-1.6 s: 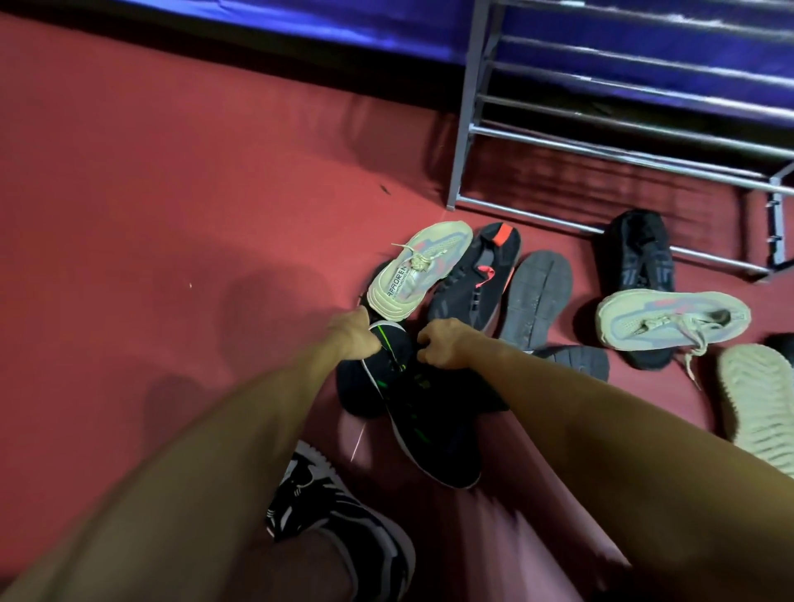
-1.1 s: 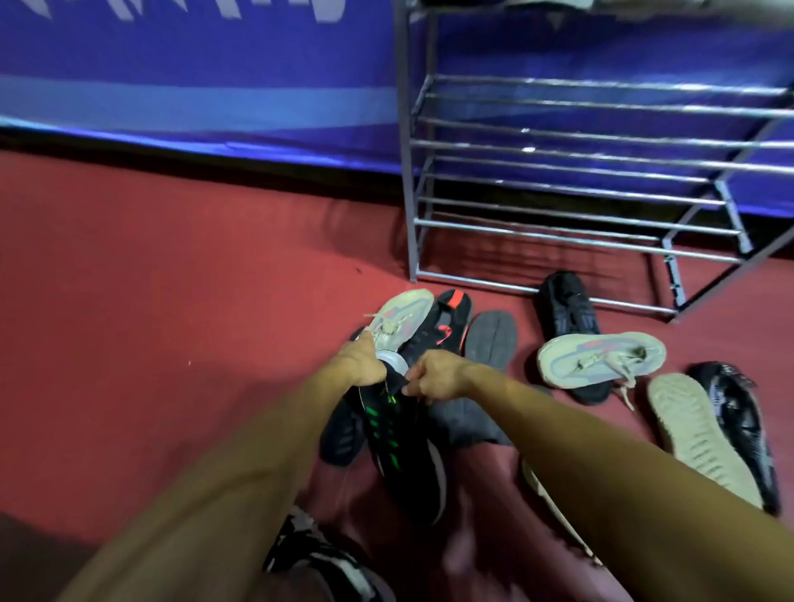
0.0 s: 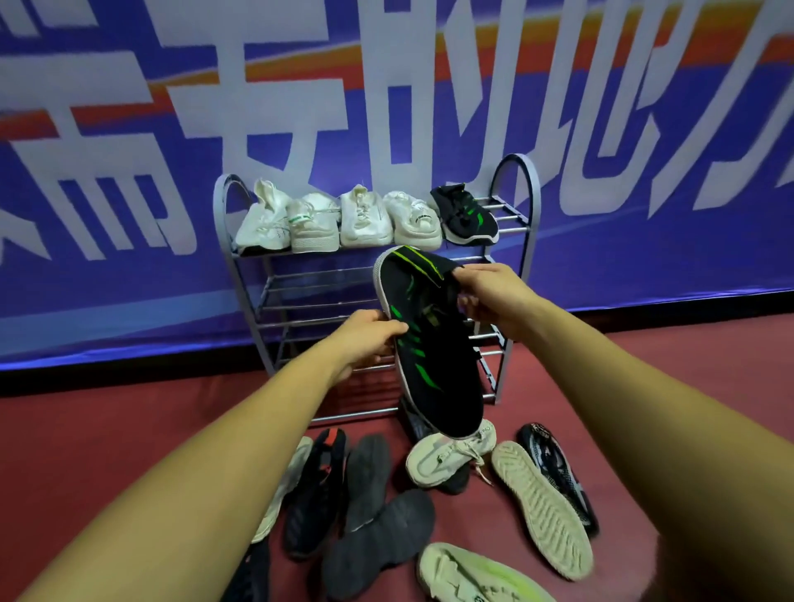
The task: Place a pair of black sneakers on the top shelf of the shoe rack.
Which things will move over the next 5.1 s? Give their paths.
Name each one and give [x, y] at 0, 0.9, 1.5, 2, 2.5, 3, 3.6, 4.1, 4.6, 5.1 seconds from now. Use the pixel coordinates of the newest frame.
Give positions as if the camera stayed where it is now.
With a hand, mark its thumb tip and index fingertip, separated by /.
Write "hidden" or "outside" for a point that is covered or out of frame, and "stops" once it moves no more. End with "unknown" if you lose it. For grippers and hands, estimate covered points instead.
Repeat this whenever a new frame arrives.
black sneaker with green stripes: [431, 341] [428, 290] [419, 242] [416, 230] [434, 220] [447, 217] [493, 210] [506, 206] stops
left hand: [407, 327]/[409, 327] [388, 303]/[387, 312] [363, 244]/[362, 255] [403, 230]/[375, 236] [452, 233]/[427, 209] [443, 230]/[448, 239] [512, 244]/[499, 222] [516, 237]/[516, 223] [515, 240]/[489, 217] [456, 270]/[456, 257]
right hand: [451, 274]/[450, 280] [490, 227]/[495, 249] [492, 232]/[492, 247] [490, 241]/[484, 252] [471, 236]/[473, 249] [485, 235]/[488, 237] [523, 232]/[520, 232] [540, 227]/[530, 241] [540, 228]/[534, 237] [496, 264]/[502, 257]

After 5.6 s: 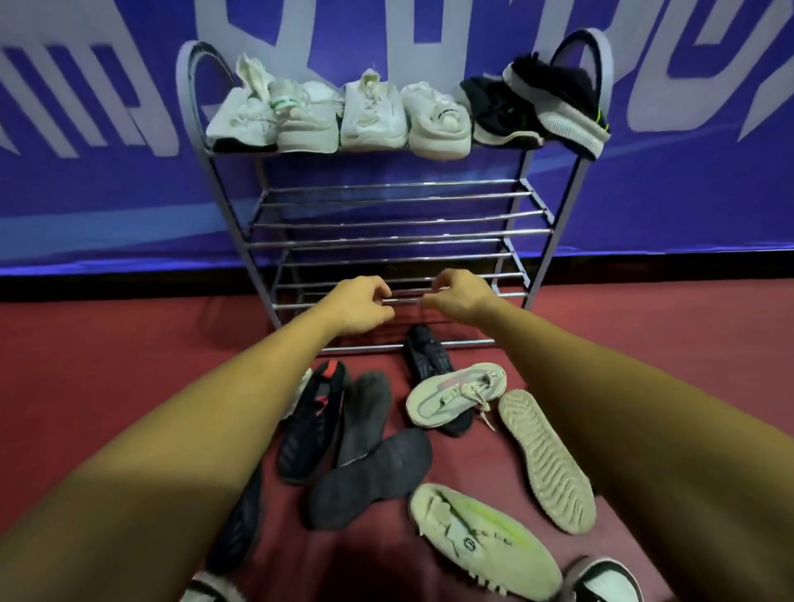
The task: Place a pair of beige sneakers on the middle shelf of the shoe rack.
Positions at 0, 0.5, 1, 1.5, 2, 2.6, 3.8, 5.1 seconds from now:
beige sneaker with pink patches: [455, 395] [455, 395] [455, 389] [454, 380] [405, 283] [316, 231] [280, 212] [281, 212]
beige sneaker with lettered tongue: [299, 391] [299, 391] [299, 391] [299, 391] [299, 391] [299, 391] [299, 391] [264, 412]
left hand: [393, 312]/[390, 298] [409, 377]/[409, 367] [416, 404]/[420, 389] [420, 382]/[426, 372] [362, 304]/[374, 299] [307, 265]/[307, 257] [271, 265]/[257, 257] [253, 418]/[253, 406]
right hand: [416, 299]/[432, 292] [439, 370]/[456, 365] [428, 420]/[441, 408] [445, 397]/[450, 393] [406, 290]/[411, 299] [331, 246]/[339, 238] [288, 241]/[302, 231] [267, 421]/[290, 408]

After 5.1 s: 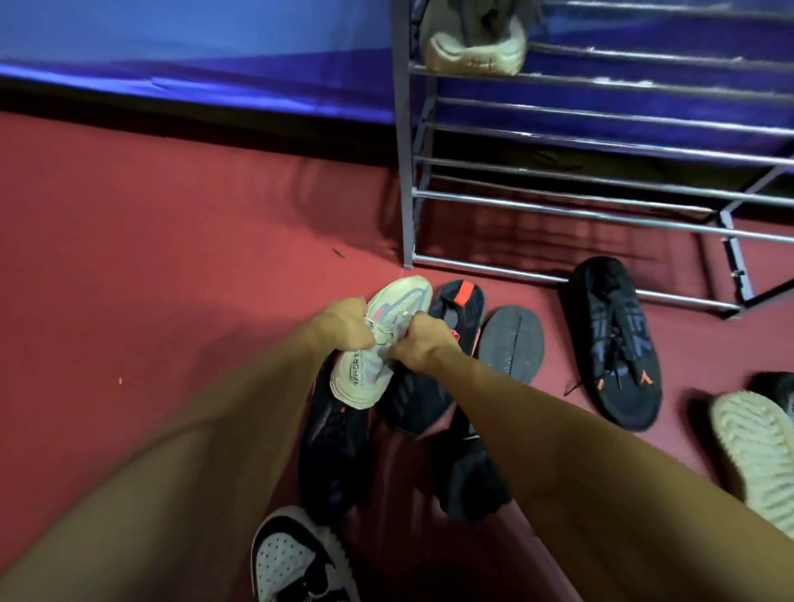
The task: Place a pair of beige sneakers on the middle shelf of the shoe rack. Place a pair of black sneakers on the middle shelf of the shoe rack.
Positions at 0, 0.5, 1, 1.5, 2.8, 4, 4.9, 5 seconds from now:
beige sneaker with lettered tongue: [382, 340] [431, 325] [603, 272] [696, 93] [606, 50] [569, 30] [563, 38] [563, 38]
left hand: [365, 342]/[363, 322] [408, 346]/[411, 334] [582, 326]/[550, 292] [672, 124]/[683, 122] [590, 163]/[585, 94] [562, 119]/[527, 53] [440, 342]/[435, 314] [430, 350]/[427, 324]
right hand: [383, 351]/[409, 336] [455, 319]/[460, 307] [682, 269]/[672, 220] outside [651, 135]/[644, 86] [610, 111]/[629, 83] [450, 366]/[469, 344] [451, 365]/[475, 342]

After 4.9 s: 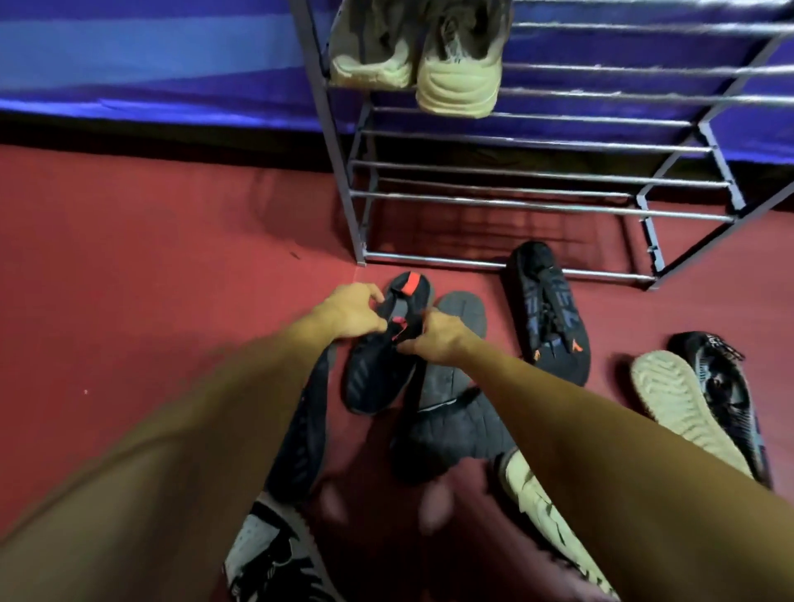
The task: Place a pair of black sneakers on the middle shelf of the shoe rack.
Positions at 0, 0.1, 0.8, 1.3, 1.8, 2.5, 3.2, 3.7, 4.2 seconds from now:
black sneaker with red heel tab: [386, 343] [385, 342] [383, 345] [439, 302] [582, 168] [570, 84] [558, 85] [556, 51] [557, 51]
left hand: [384, 327]/[381, 303] [378, 336]/[376, 314] [377, 347]/[370, 324] [427, 277]/[428, 265] [570, 174]/[577, 138] [586, 105]/[549, 57] [532, 175]/[521, 93] [554, 92]/[509, 65] [536, 139]/[507, 113]
right hand: [394, 348]/[414, 328] [397, 348]/[421, 326] [396, 339]/[415, 319] [457, 300]/[504, 278] [647, 124]/[666, 148] [648, 93]/[638, 94] [595, 161]/[584, 135] [587, 107]/[609, 94] [578, 121]/[576, 168]

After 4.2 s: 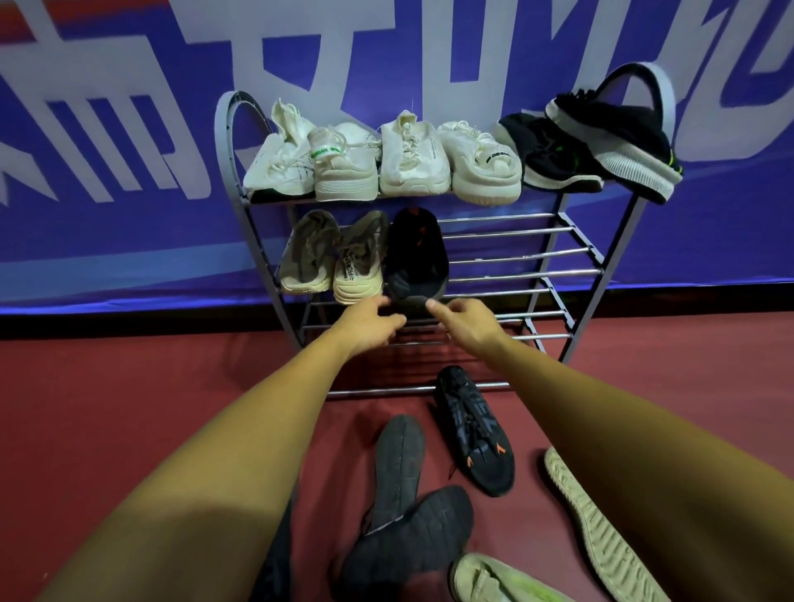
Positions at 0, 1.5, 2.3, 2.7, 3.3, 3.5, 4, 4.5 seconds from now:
black sneaker with red heel tab: [278, 556] [265, 549] [383, 442] [446, 390] [431, 349] [458, 301] [453, 261] [437, 266]
left hand: [405, 315]/[391, 298] [253, 545]/[246, 485] [369, 437]/[365, 357] [465, 368]/[449, 302] [416, 323]/[424, 281] [398, 297]/[385, 299] [414, 255]/[403, 268] [429, 274]/[386, 265]
right hand: [424, 304]/[435, 326] [276, 529]/[300, 492] [394, 416]/[408, 386] [490, 344]/[510, 356] [518, 307]/[525, 324] [559, 285]/[558, 297] [527, 268]/[518, 281] [505, 297]/[510, 314]

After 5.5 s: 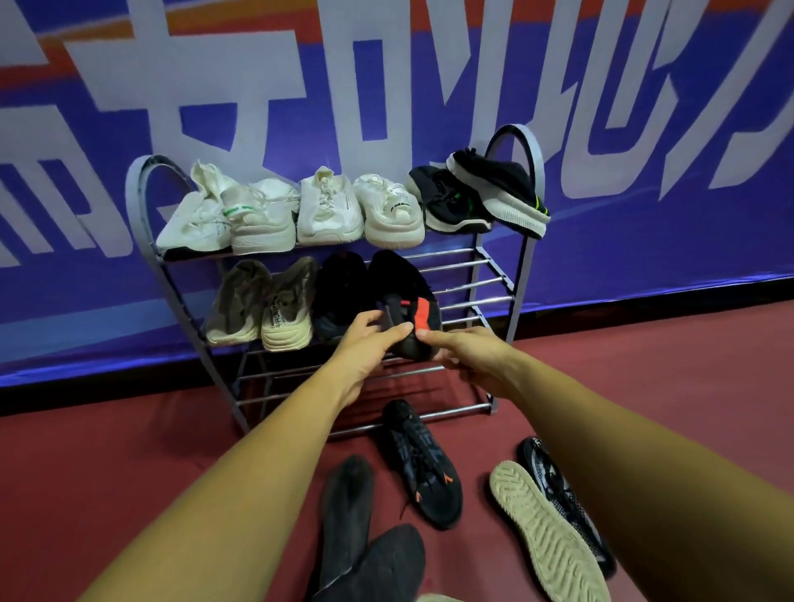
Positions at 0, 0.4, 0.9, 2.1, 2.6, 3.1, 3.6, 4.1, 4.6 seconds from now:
black patterned sneaker with orange marks: [422, 464] [422, 464] [422, 464] [420, 457] [425, 462] [445, 425] [481, 372] [475, 311] [454, 294]
left hand: [410, 326]/[387, 316] [401, 331]/[379, 306] [397, 353]/[377, 322] [408, 482]/[394, 460] [421, 486]/[415, 464] [418, 457]/[428, 417] [451, 400]/[454, 358] [471, 349]/[460, 317] [464, 338]/[435, 296]
right hand: [412, 332]/[423, 355] [413, 325]/[430, 308] [420, 345]/[435, 336] [432, 468]/[446, 451] [446, 469]/[446, 451] [453, 438]/[468, 424] [500, 383]/[498, 379] [498, 343]/[499, 337] [479, 324]/[479, 307]

